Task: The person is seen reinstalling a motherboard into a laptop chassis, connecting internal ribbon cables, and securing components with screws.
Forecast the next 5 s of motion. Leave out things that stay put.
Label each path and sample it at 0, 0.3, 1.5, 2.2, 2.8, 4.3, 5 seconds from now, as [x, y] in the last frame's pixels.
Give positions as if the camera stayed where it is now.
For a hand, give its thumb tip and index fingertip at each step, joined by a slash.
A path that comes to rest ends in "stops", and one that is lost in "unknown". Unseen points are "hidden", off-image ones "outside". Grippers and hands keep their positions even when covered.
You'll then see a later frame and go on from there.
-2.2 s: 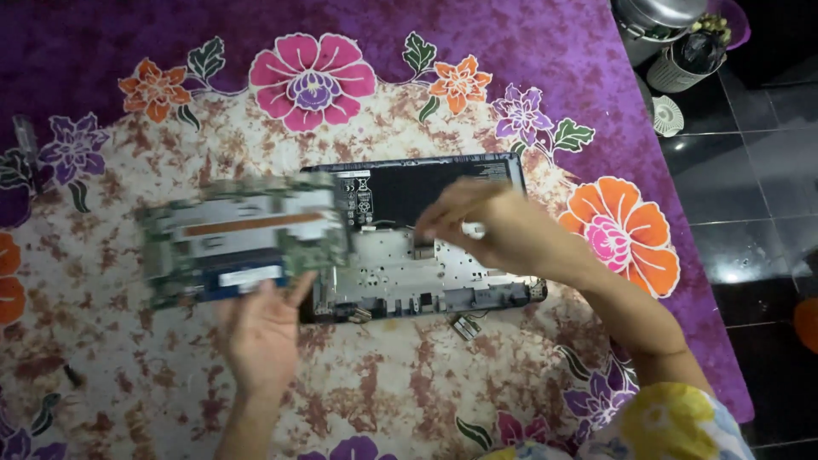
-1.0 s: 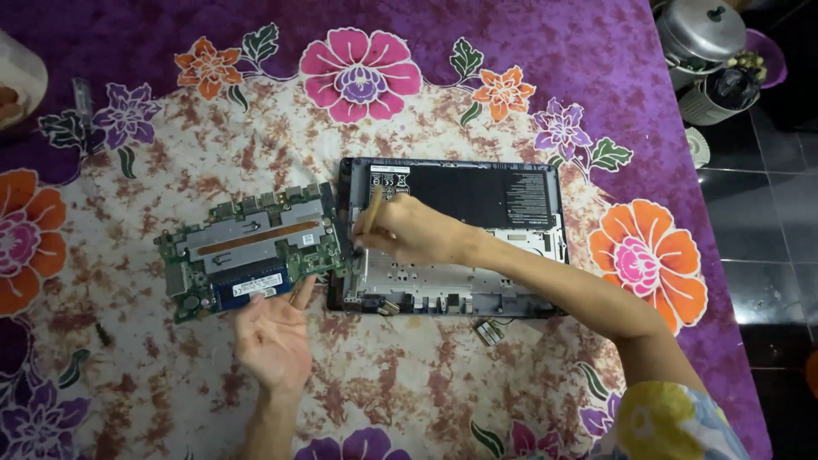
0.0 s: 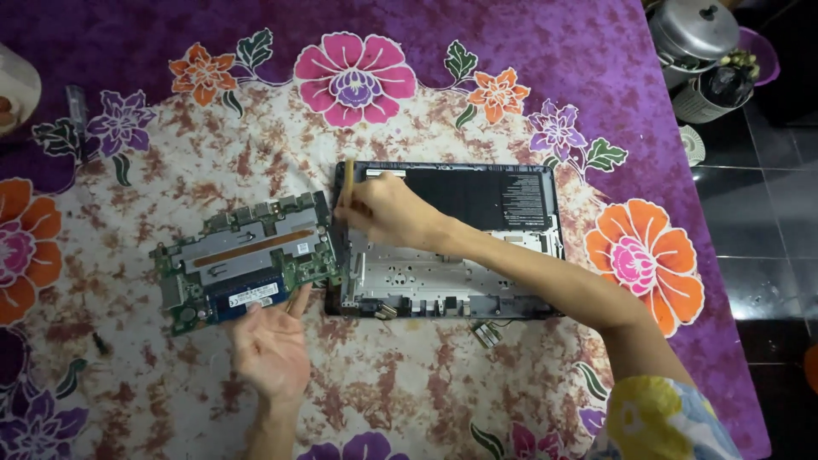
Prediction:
green laptop motherboard: [247, 261] [248, 262] [231, 266] [238, 268] [240, 271] [258, 274] [265, 273]
wooden-handled brush: [346, 198] [344, 194] [365, 233] [409, 219] [413, 217] [496, 215] [498, 217]
left hand: [256, 313]/[259, 330] [256, 313]/[261, 329] [240, 320]/[248, 338] [240, 320]/[254, 333] [239, 325]/[251, 340] [249, 325]/[270, 337] [258, 323]/[282, 345]
right hand: [348, 215]/[349, 219] [340, 224]/[346, 228] [365, 249]/[359, 253] [395, 254]/[398, 256] [423, 233]/[420, 241] [487, 236]/[480, 242] [493, 235]/[497, 245]

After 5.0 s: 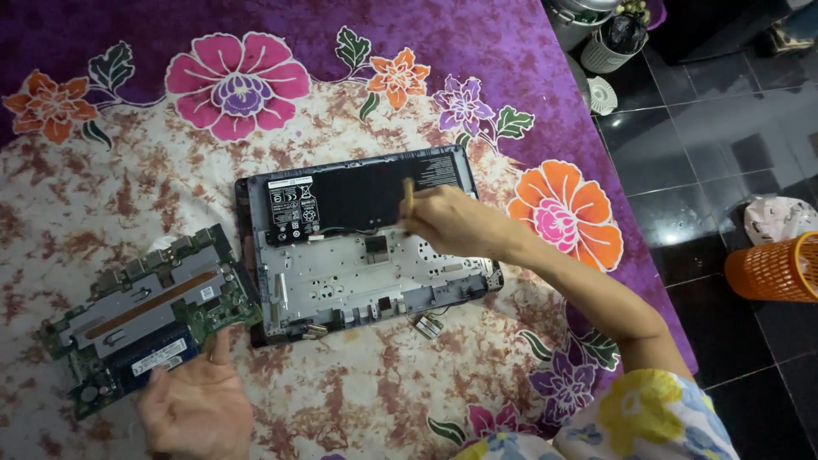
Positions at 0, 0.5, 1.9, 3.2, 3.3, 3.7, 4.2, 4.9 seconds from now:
wooden-handled brush: [408, 206] [423, 199] [488, 219] [514, 227] [507, 234] [465, 255] [433, 281] [420, 296]
left hand: [152, 377]/[187, 395] [148, 378]/[174, 370] unknown
right hand: [406, 225]/[412, 234] [417, 219]/[418, 228] [467, 233]/[467, 240] [499, 245]/[497, 255] [495, 255]/[498, 265] [458, 268]/[449, 273] [429, 298]/[420, 310] [419, 309]/[436, 313]

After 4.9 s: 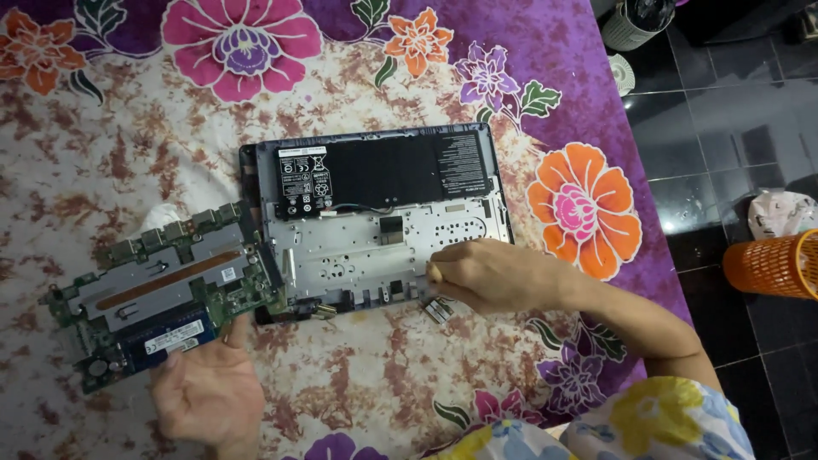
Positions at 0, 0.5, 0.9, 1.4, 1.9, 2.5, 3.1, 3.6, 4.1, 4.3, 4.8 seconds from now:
green laptop motherboard: [165, 293] [159, 293] [159, 292] [155, 292] [152, 292] [149, 293] [148, 295] [156, 296] [155, 292] [158, 291] [160, 280]
wooden-handled brush: [433, 273] [422, 251] [423, 237] [379, 249] [319, 275] [311, 272] [349, 248] [353, 267] [386, 245] [397, 245] [414, 207]
left hand: [172, 370]/[192, 361] [166, 370]/[180, 364] [171, 370]/[177, 351] [168, 366]/[182, 366] [166, 361]/[182, 367] [164, 364]/[170, 362] [163, 370]/[169, 363] [169, 366]/[179, 364] [168, 366]/[178, 360] [172, 362]/[181, 360] [181, 344]/[199, 349]
right hand: [433, 287]/[449, 292] [413, 279]/[409, 283] [396, 256]/[387, 261] [358, 268]/[352, 274] [309, 300]/[311, 304] [309, 298]/[310, 301] [336, 276]/[331, 280] [347, 295]/[347, 295] [379, 274]/[384, 280] [391, 271]/[396, 278] [400, 230]/[395, 234]

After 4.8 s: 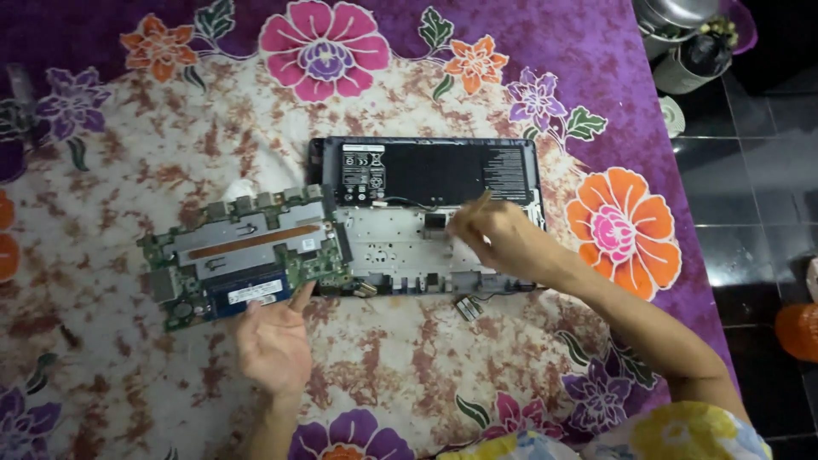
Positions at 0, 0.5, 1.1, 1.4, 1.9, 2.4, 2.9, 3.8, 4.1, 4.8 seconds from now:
green laptop motherboard: [245, 254] [259, 250] [375, 272] [341, 256] [234, 226] [313, 262] [422, 332] [430, 300] [406, 277] [403, 259]
wooden-handled brush: [470, 213] [489, 218] [466, 252] [454, 268] [371, 288] [278, 312] stops
left hand: [252, 313]/[268, 319] [272, 305]/[271, 300] [360, 274]/[395, 284] [317, 244]/[365, 275] [253, 229]/[269, 253] [316, 251]/[332, 289] [412, 300]/[428, 331] [417, 228]/[432, 222] [432, 232]/[441, 217] [360, 223]/[359, 211]
right hand: [454, 235]/[448, 238] [475, 233]/[454, 225] [495, 255]/[469, 244] [458, 264]/[422, 233] [359, 293]/[342, 270] [399, 206]/[364, 189] [491, 282]/[475, 277] [504, 300]/[483, 287] [476, 288]/[457, 275] [467, 274]/[469, 268]

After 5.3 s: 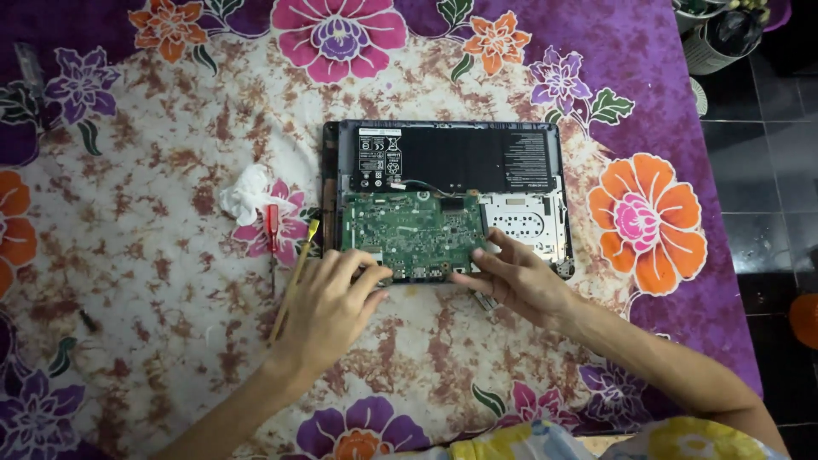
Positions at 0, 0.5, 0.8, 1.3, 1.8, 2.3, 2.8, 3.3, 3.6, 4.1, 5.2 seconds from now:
black display cable with connector: [382, 277] [375, 276] [374, 276] [376, 273] [386, 295] [376, 301] [374, 305] [372, 312] hidden hidden hidden
left hand: [384, 288]/[381, 270] [386, 287]/[361, 258] [396, 286]/[361, 257] [380, 289]/[368, 265] [385, 308]/[387, 298] [373, 314]/[372, 309] [367, 319]/[365, 308] [363, 322]/[364, 307] [380, 322]/[393, 281] [394, 324]/[413, 284] [427, 291]/[447, 262]
right hand: [484, 253]/[481, 243] [486, 256]/[481, 237] [487, 256]/[482, 237] [487, 254]/[482, 237] [487, 258]/[478, 235] [485, 280]/[482, 225] [468, 287]/[458, 259] [475, 291]/[464, 268] [476, 291]/[464, 265] [482, 293]/[467, 266] [485, 287]/[468, 274]

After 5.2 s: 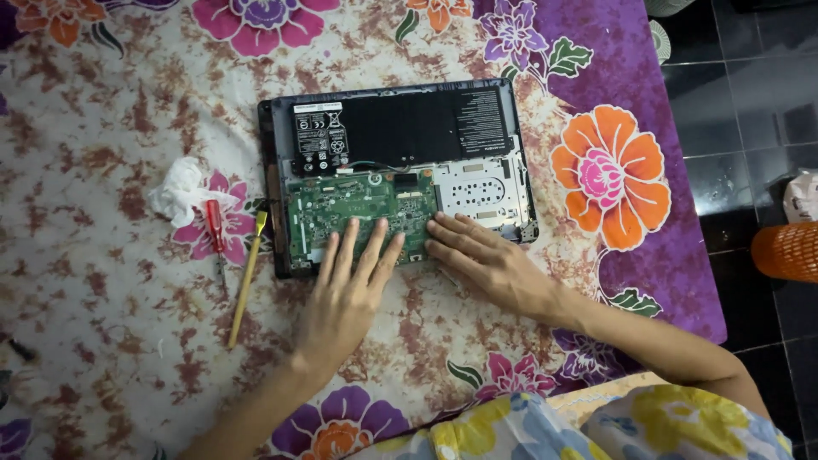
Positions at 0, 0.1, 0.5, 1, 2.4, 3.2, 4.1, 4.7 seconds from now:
small silver wired module: [447, 275] [447, 275] [447, 275] [447, 276] [466, 255] [457, 241] [454, 247] [445, 243]
left hand: [385, 268]/[402, 236] [387, 269]/[402, 236] [406, 285]/[410, 240] [375, 280]/[409, 240] [432, 255]/[439, 220] [444, 257]/[441, 224] [437, 261]/[441, 224] [201, 245]/[185, 236]
right hand: [443, 260]/[424, 247] [444, 259]/[422, 246] [462, 244]/[444, 228] [475, 285]/[456, 283] [465, 267]/[462, 255] [463, 250]/[463, 237] [457, 265]/[457, 224] [468, 248]/[462, 216]

